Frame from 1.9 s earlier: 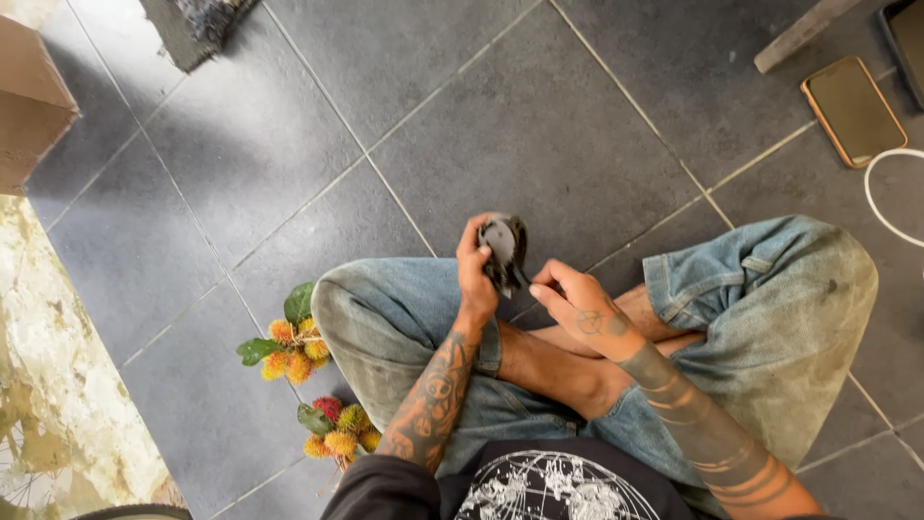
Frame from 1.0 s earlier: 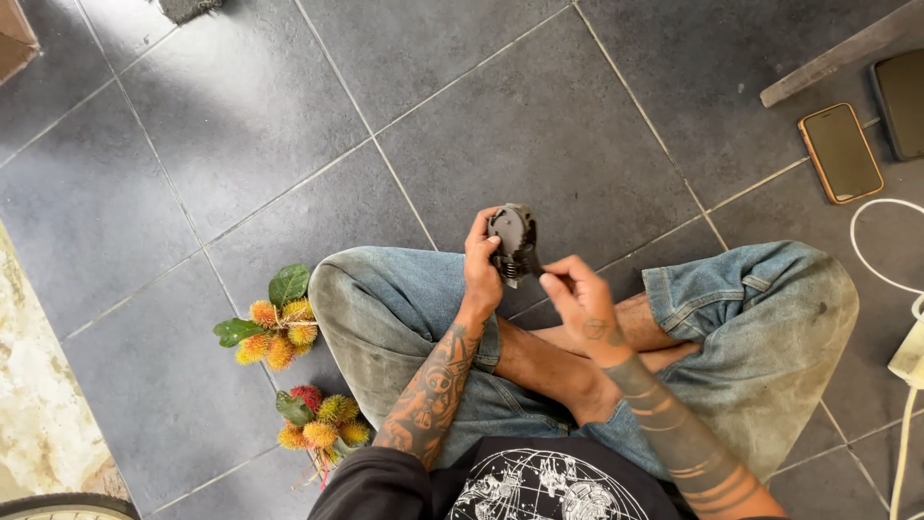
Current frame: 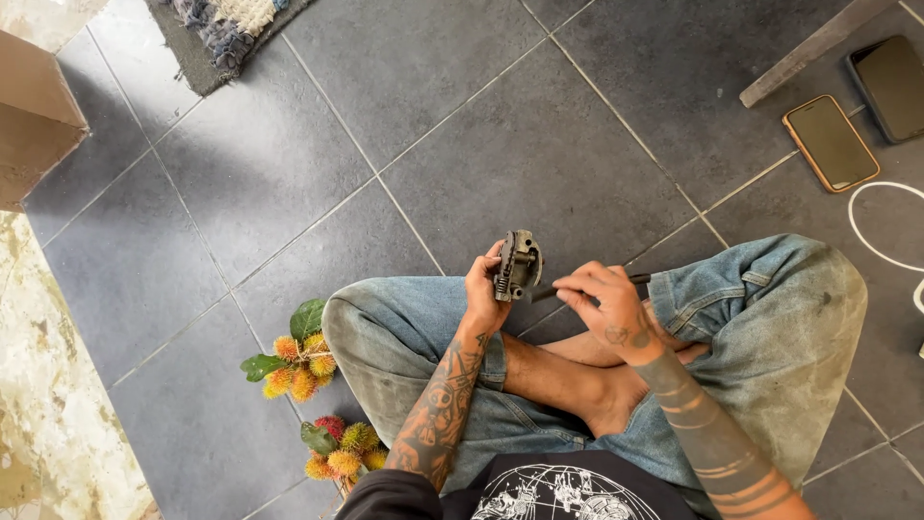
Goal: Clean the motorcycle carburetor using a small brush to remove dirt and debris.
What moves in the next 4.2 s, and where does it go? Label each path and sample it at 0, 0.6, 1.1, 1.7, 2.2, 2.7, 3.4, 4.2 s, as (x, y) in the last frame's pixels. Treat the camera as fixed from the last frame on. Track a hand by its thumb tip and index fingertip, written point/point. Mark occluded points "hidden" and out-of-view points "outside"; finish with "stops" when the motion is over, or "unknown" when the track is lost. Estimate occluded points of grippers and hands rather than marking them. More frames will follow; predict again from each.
metal carburetor part: (517, 266) (521, 270) (533, 278) (533, 284) (535, 283) (538, 286) (539, 285) (532, 274)
small black brush: (589, 286) (595, 278) (632, 243) (639, 237) (613, 252) (626, 244) (606, 257) (594, 268)
left hand: (499, 263)/(514, 240) (502, 267)/(525, 242) (512, 273)/(535, 252) (516, 272)/(540, 254) (519, 274)/(547, 258) (522, 274)/(548, 261) (521, 272)/(546, 264) (514, 266)/(538, 249)
right hand: (565, 287)/(561, 281) (569, 277)/(566, 275) (587, 253)/(585, 250) (596, 242)/(597, 240) (586, 254)/(587, 256) (588, 252)/(592, 253) (566, 271)/(570, 269) (575, 271)/(577, 268)

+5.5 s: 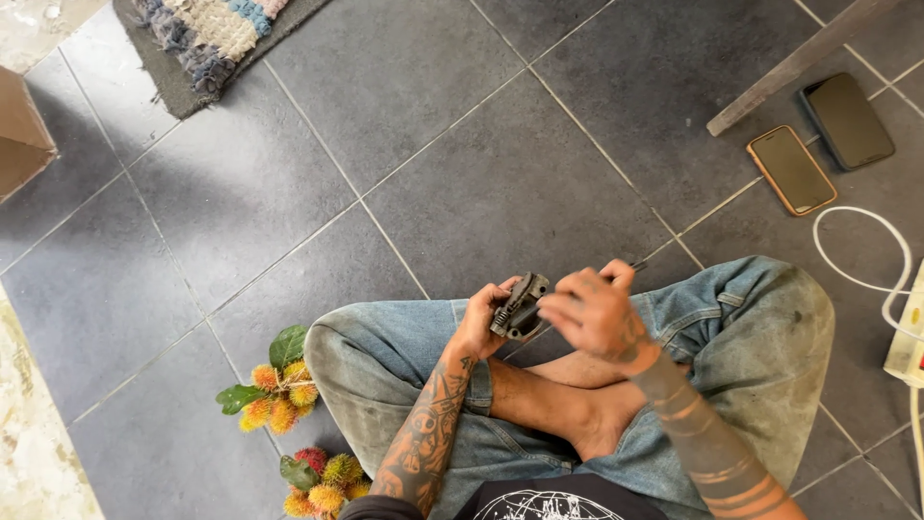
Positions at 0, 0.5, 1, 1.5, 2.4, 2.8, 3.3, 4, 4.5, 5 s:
metal carburetor part: (521, 306) (520, 306) (522, 309) (517, 305) (492, 288) (485, 293) (482, 297) (492, 301) stops
small black brush: (583, 292) (623, 248) (588, 281) (620, 267) (577, 351) (554, 363) (508, 342) (510, 297) (526, 285) (516, 300)
left hand: (503, 293)/(527, 278) (503, 293)/(528, 277) (505, 297)/(533, 278) (500, 296)/(520, 271) (473, 285)/(488, 254) (466, 292)/(479, 255) (461, 299)/(473, 259) (476, 300)/(487, 260) stops
right hand: (542, 302)/(546, 304) (573, 268)/(579, 265) (563, 282)/(568, 279) (597, 266)/(597, 259) (577, 362)/(571, 321) (564, 397)/(561, 349) (520, 378)/(515, 331) (523, 336)/(518, 292) (539, 325)/(526, 282) (536, 331)/(522, 285)

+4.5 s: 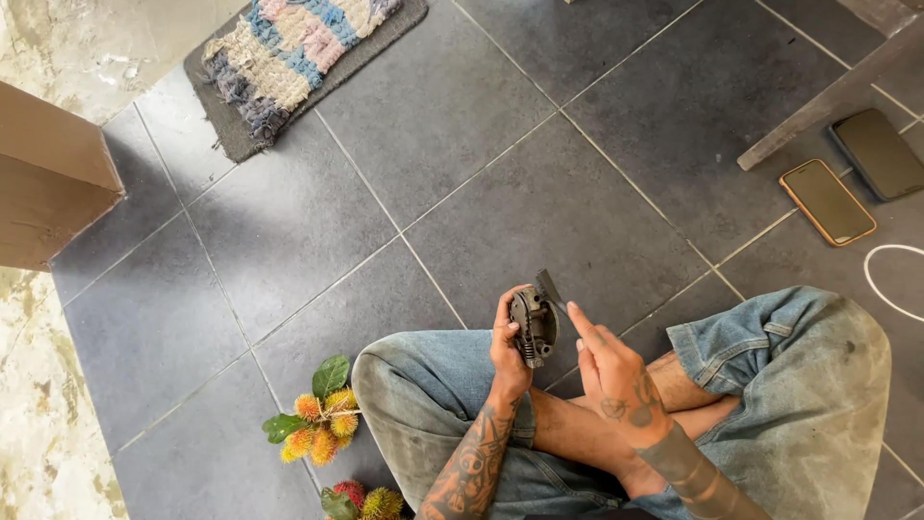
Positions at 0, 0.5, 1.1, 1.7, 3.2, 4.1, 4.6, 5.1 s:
metal carburetor part: (533, 325) (533, 328) (531, 325) (533, 329) (534, 327) (540, 330) (534, 326) (517, 312)
small black brush: (567, 312) (558, 327) (561, 334) (561, 338) (556, 331) (597, 303) (624, 269) (623, 270)
left hand: (516, 323)/(527, 292) (517, 324)/(527, 293) (516, 322)/(527, 290) (518, 324)/(528, 291) (519, 325)/(529, 291) (519, 325)/(552, 299) (524, 308)/(549, 297) (507, 301)/(527, 291)
right hand: (581, 352)/(568, 309) (578, 357)/(564, 312) (577, 364)/(568, 320) (574, 370)/(563, 326) (572, 364)/(565, 324) (604, 295)/(614, 289) (630, 266)/(637, 268) (618, 273)/(634, 285)

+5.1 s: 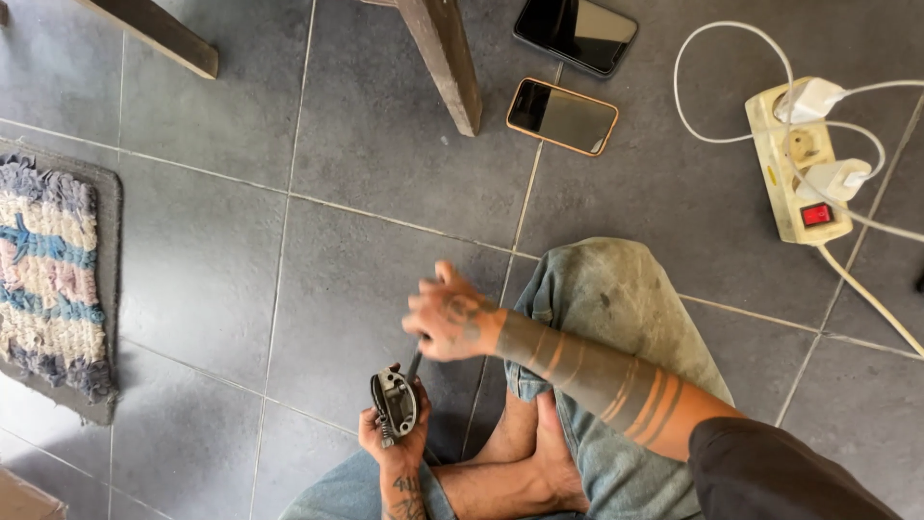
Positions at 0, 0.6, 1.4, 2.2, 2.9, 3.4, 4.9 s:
small black brush: (423, 341) (413, 355) (421, 343) (417, 402) (423, 341) (421, 370) (414, 349)
left hand: (374, 408)/(395, 370) (371, 409)/(392, 375) (377, 413)/(386, 376) (380, 410)/(386, 362) (377, 402)/(403, 370) (381, 406)/(395, 364) (396, 416)/(393, 365)
right hand: (423, 345)/(440, 349) (409, 363)/(431, 360) (422, 355)/(431, 344) (414, 399)/(420, 391) (414, 351)/(419, 343) (411, 369)/(419, 365) (402, 371)/(414, 366)

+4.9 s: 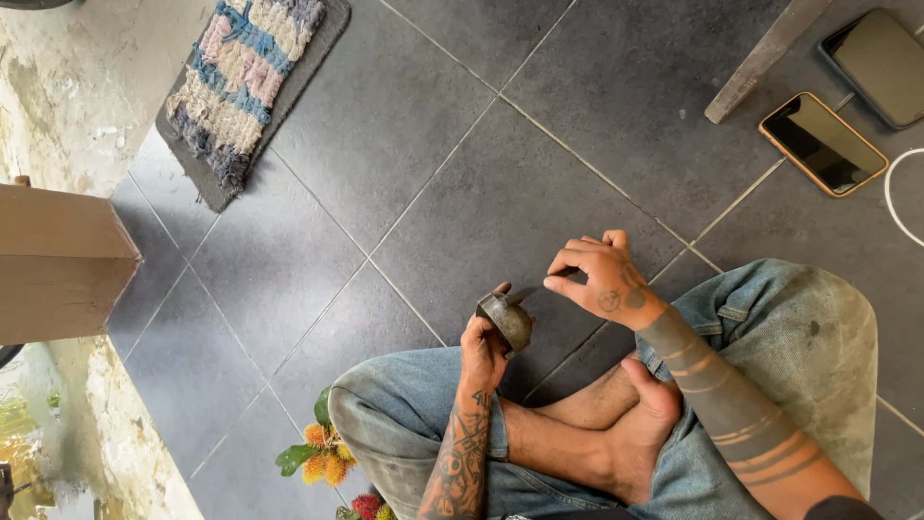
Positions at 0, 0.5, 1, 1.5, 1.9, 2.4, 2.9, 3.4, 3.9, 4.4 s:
metal carburetor part: (505, 321) (492, 317) (484, 317) (486, 320) (483, 318) (493, 322) (493, 324) (500, 329) stops
small black brush: (560, 274) (550, 288) (557, 307) (562, 297) (549, 307) (548, 310) (553, 305) (560, 286) (572, 283) (564, 293)
left hand: (495, 328)/(506, 286) (480, 325)/(493, 286) (471, 325)/(484, 286) (461, 328)/(482, 287) (445, 305)/(483, 290) (466, 297)/(495, 296) (466, 299)/(503, 293) (478, 304)/(519, 286) (490, 315)/(539, 305) (486, 306)/(539, 298)
right hand: (539, 288)/(550, 289) (538, 300)/(548, 295) (545, 317)/(556, 310) (550, 304)/(560, 298) (545, 306)/(554, 301) (543, 308)/(555, 305) (542, 305)/(550, 301) (544, 298)/(553, 298) (559, 295)/(569, 293) (546, 307)/(556, 302)

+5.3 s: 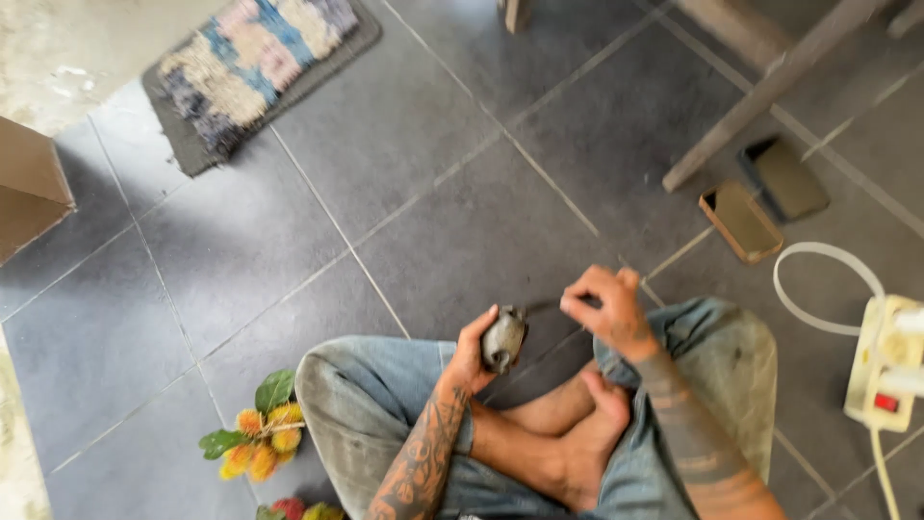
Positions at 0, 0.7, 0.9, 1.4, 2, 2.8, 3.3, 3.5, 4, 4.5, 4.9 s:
small black brush: (566, 302) (552, 318) (546, 330) (548, 325) (553, 305) (548, 311) (546, 313) (549, 306) (547, 313) stops
left hand: (495, 309)/(516, 320) (500, 308)/(510, 321) (500, 309)/(511, 322) (503, 308)/(509, 321) (500, 307)/(506, 316) (496, 305)/(507, 313) (493, 305)/(506, 312) (497, 305)/(509, 312) (493, 304)/(506, 311) stops
right hand: (555, 309)/(564, 309) (538, 325)/(542, 329) (536, 329)/(542, 333) (528, 324)/(551, 330) (535, 311)/(556, 320) (533, 312)/(554, 319) (531, 313)/(553, 322) (535, 306)/(557, 321) (532, 313)/(551, 325) stops

